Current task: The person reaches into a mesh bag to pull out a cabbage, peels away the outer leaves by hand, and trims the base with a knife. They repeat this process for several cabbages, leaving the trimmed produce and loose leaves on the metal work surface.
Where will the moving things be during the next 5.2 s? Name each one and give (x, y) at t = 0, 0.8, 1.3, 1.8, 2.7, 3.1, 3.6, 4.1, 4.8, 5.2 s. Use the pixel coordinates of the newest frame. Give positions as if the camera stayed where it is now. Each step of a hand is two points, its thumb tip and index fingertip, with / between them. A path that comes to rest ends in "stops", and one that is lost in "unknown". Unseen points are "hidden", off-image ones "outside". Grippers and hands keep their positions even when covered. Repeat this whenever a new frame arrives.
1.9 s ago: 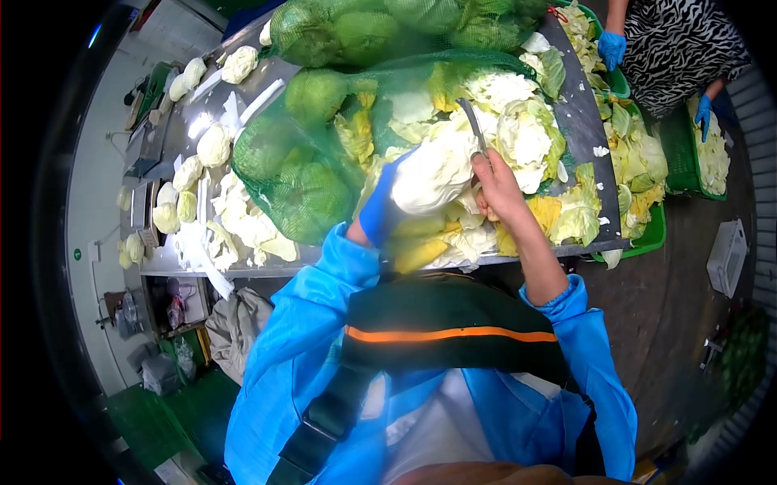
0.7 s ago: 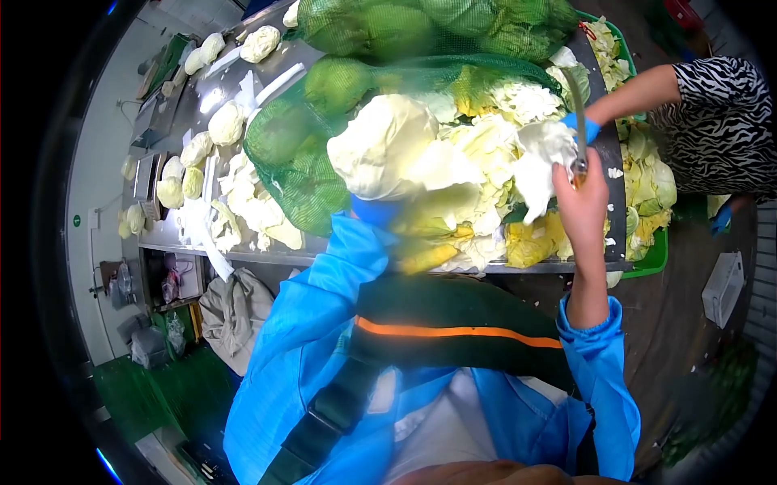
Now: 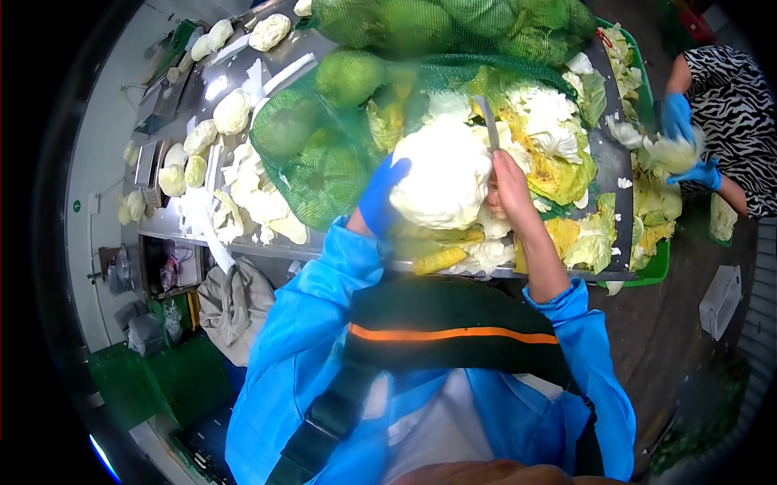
small white cabbage: (441, 173) (448, 180) (450, 180) (446, 186) (444, 181) (433, 172) (421, 152) (438, 176) (444, 168) (381, 158)
curved steel knife: (490, 127) (482, 182) (491, 153) (508, 138) (498, 132) (527, 127) (519, 145) (502, 129) (512, 125) (460, 101)
left hand: (407, 160)/(426, 145) (439, 167)/(419, 155) (447, 173)/(418, 152) (438, 187)/(414, 158) (458, 189)/(460, 153) (461, 187)/(454, 145) (438, 168)/(430, 132) (463, 184)/(456, 143) (424, 149)/(455, 130) (320, 160)/(340, 127)
right hand: (495, 152)/(484, 153) (494, 209)/(502, 211) (489, 184)/(504, 177) (503, 159)/(513, 151) (483, 168)/(488, 151) (500, 174)/(504, 162) (486, 183)/(492, 173) (483, 168)/(516, 124) (520, 161)/(516, 148) (452, 143)/(448, 142)

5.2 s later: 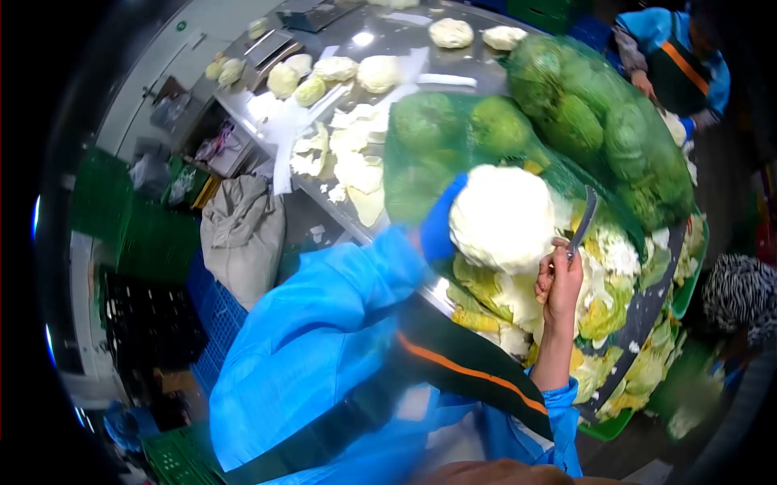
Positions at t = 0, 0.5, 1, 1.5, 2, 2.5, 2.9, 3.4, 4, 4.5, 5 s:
small white cabbage: (501, 218) (330, 100) (332, 95) stops
large pale cabbage: (419, 196) (419, 196) (419, 196) (419, 196) (419, 196) (441, 190) (452, 199) (558, 235) (590, 252) (600, 243) (609, 240)
curved steel knife: (584, 222) (519, 187) (526, 202) (532, 216) (538, 231) (481, 201) (483, 217) (583, 271) (593, 267) hidden hidden
open green mesh bag of cabbages: (474, 164) (474, 164) (467, 186) (470, 182) (465, 182) (460, 180) (473, 179) stops
pile of loose cabbage leaves: (571, 285) (571, 285) (546, 298) (577, 300) (593, 284) stops
left hand: (475, 190)/(501, 177) (299, 101)/(321, 104) (434, 184)/(435, 178) (417, 175)/(403, 172) (364, 167)/(371, 157) (435, 173)/(424, 164) (443, 175)/(432, 162) (538, 224)/(552, 188) (583, 264)/(606, 207) (609, 244)/(622, 205) (626, 239)/(630, 210)
right hand: (560, 247)/(554, 242) (496, 208)/(498, 209) (486, 245)/(514, 239) (605, 312)/(626, 302) (532, 225)/(542, 220) (465, 211)/(471, 221) (464, 223)/(478, 228) (568, 279)/(572, 284) (578, 289)/(586, 289) (597, 278)/(602, 274) (601, 269)/(597, 271)

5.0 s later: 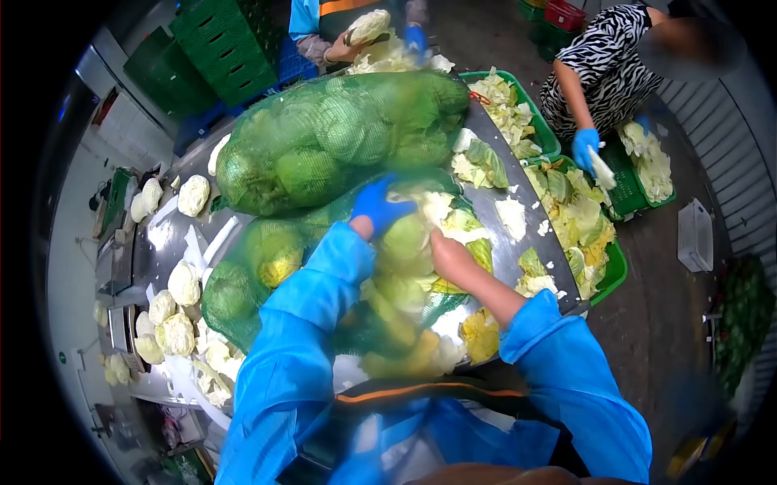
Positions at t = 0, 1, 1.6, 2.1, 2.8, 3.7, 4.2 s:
large pale cabbage: (402, 230) (395, 259) (374, 291) (384, 294) (380, 299) (365, 354) (344, 315)
curved steel knife: hidden hidden (446, 239) (472, 259) (434, 227) (387, 311) (371, 296)
left hand: (418, 207)/(401, 178) (386, 241)/(370, 204) (348, 289)/(354, 274) (376, 290)/(350, 276) (369, 303)/(354, 282) (368, 356)/(357, 304) (335, 312)/(324, 306)
right hand: (433, 242)/(437, 242) (439, 267)/(441, 259) (456, 263)/(460, 254) (471, 287)/(479, 284) (436, 258)/(443, 251) (393, 334)/(401, 306) (388, 314)/(394, 306)

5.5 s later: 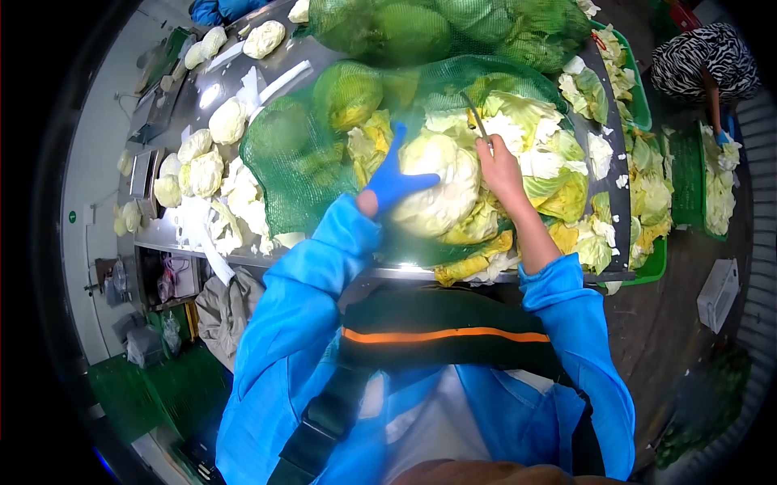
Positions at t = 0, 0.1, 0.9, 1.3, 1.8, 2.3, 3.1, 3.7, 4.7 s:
large pale cabbage: (435, 184) (436, 184) (443, 193) (442, 194) (432, 201) (445, 169) (446, 196) (423, 155) (440, 199)
curved steel knife: (478, 124) (483, 128) (504, 170) (507, 167) (512, 162) (504, 113) (505, 155) (513, 147) (472, 200)
left hand: (436, 179)/(408, 134) (434, 179)/(419, 141) (432, 178)/(414, 163) (441, 191)/(409, 158) (394, 185)/(410, 174) (383, 152)/(397, 121) (430, 184)/(425, 167) (379, 166)/(403, 149) (426, 179)/(425, 167)
right hand: (479, 146)/(486, 146) (484, 152)/(491, 154) (498, 202)/(503, 205) (476, 173)/(488, 159) (505, 174)/(515, 167) (509, 153)/(501, 136) (504, 180)/(512, 179) (516, 178)/(525, 172) (492, 231)/(501, 233)

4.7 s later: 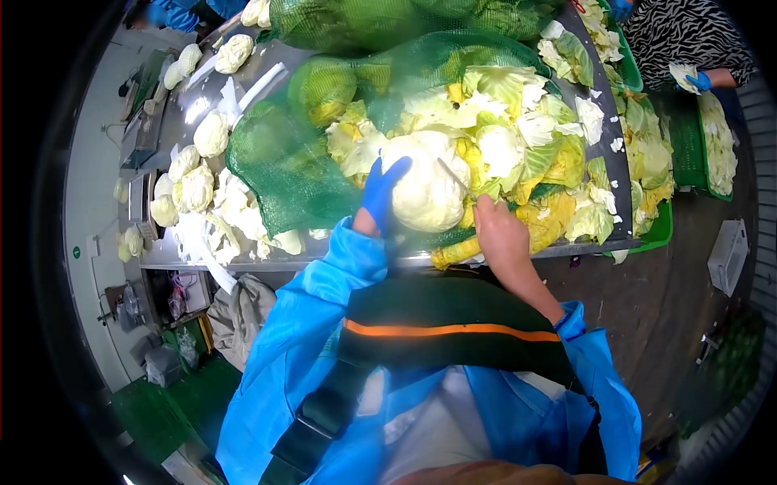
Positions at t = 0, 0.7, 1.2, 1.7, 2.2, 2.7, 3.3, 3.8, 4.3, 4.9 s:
large pale cabbage: (424, 182) (424, 181) (423, 184) (392, 149) (392, 147) (386, 133) (417, 150) (427, 161) (432, 159) (436, 160)
curved steel knife: (456, 179) (440, 135) (464, 112) (468, 107) (501, 115) (478, 128) (465, 102) (462, 171) (469, 169) (477, 166)
left hand: (405, 163)/(405, 151) (410, 164)/(409, 151) (400, 177)/(401, 156) (343, 156)/(368, 125) (335, 148)/(370, 122) (331, 143)/(365, 115) (373, 136)/(389, 123) (403, 152)/(387, 144) (412, 154)/(396, 147) (424, 157)/(392, 155)
right hand: (481, 209)/(491, 210) (458, 165)/(469, 153) (467, 138)/(476, 132) (456, 145)/(480, 128) (471, 155)/(485, 140) (470, 164)/(479, 144) (466, 134)/(466, 121) (473, 207)/(483, 204) (502, 182)/(509, 183) (488, 198)/(495, 199)

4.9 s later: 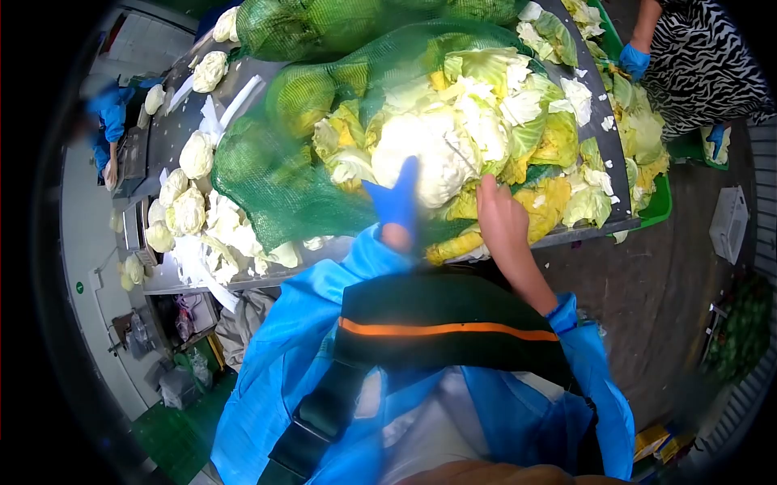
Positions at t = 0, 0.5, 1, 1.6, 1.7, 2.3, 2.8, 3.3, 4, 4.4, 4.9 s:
large pale cabbage: (421, 159) (426, 157) (407, 148) (415, 150) (407, 155) (412, 152) (431, 154) (434, 153) (434, 154) (434, 153) (438, 158)
curved steel knife: (465, 160) (469, 120) (481, 112) (474, 77) (462, 80) (455, 84) (467, 164) (477, 161) (479, 163) (486, 147) (464, 97)
left hand: (408, 157)/(376, 158) (418, 165)/(385, 155) (360, 156)/(382, 141) (334, 134)/(355, 106) (361, 143)/(378, 117) (375, 151)/(382, 122) (411, 152)/(404, 138) (415, 153)/(411, 137) (420, 152)/(413, 137) (418, 154)/(409, 140) (437, 173)/(389, 141)
right hand: (479, 192)/(486, 192) (469, 157)/(484, 147) (481, 148)/(493, 140) (474, 118)/(468, 104) (458, 121)/(458, 109) (460, 114)/(460, 117) (479, 193)/(491, 192) (488, 190)/(500, 191) (485, 195)/(496, 193) (493, 172)/(500, 175) (471, 135)/(486, 120)

